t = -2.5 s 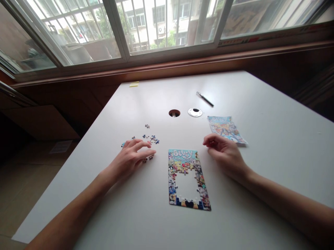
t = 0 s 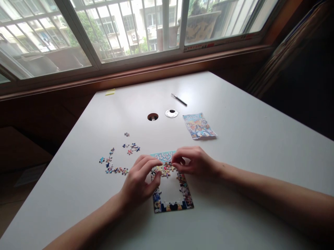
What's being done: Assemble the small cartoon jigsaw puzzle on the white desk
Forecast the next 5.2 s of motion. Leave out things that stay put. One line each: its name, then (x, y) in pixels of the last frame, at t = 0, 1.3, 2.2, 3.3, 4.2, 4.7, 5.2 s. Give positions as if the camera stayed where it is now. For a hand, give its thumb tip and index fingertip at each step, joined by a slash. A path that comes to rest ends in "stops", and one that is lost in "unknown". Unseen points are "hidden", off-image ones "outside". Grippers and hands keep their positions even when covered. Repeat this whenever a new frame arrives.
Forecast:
left hand: (160, 172)/(166, 167) (162, 183)/(172, 178) (163, 184)/(175, 174) (164, 184)/(174, 174) (140, 165)/(146, 163) (98, 160)/(103, 157) (100, 162)/(105, 160)
right hand: (174, 164)/(174, 165) (181, 170)/(180, 173) (183, 166)/(179, 172) (181, 170)/(185, 176) (184, 160)/(180, 166) (181, 162)/(181, 166) (181, 162)/(180, 166)

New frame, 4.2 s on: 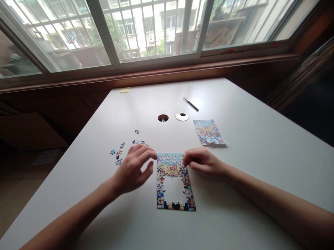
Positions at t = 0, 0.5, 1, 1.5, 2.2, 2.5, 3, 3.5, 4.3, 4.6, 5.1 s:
pink-orange jigsaw piece: (139, 148) (139, 148) (139, 148) (139, 148) (139, 148) (139, 148) (139, 148) (139, 148) (139, 148) (139, 152) (140, 160)
left hand: (149, 161)/(154, 161) (110, 152)/(114, 149) (112, 154)/(115, 152) (113, 154)/(113, 151) (113, 155)/(111, 151) (113, 155)/(111, 152) (113, 155)/(111, 152) (113, 155)/(115, 152) (128, 164)/(134, 158) (133, 165)/(141, 156) (137, 161)/(139, 160)

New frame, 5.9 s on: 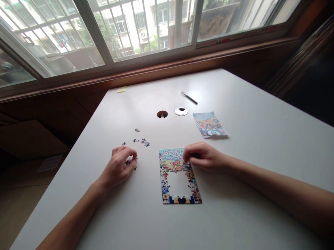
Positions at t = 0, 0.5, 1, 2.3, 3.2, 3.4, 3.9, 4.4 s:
pink-orange jigsaw piece: (135, 158) (159, 157) (162, 170) (167, 174) (173, 172) (173, 172) (172, 173) (169, 175)
left hand: (134, 159)/(136, 158) (157, 158)/(159, 157) (160, 172)/(163, 168) (162, 175)/(169, 176) (167, 176)/(173, 175) (167, 176)/(173, 175) (165, 181)/(174, 176) (124, 151)/(128, 150)
right hand: (191, 159)/(186, 164) (193, 159)/(186, 164) (193, 160)/(187, 165) (190, 161)/(183, 165) (186, 168)/(177, 170) (186, 168)/(177, 170) (187, 168)/(177, 169) (189, 154)/(190, 154)

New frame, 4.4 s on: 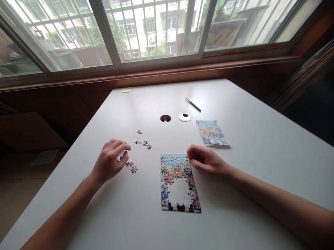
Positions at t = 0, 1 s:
left hand: (126, 152)/(130, 152) (121, 148)/(126, 145)

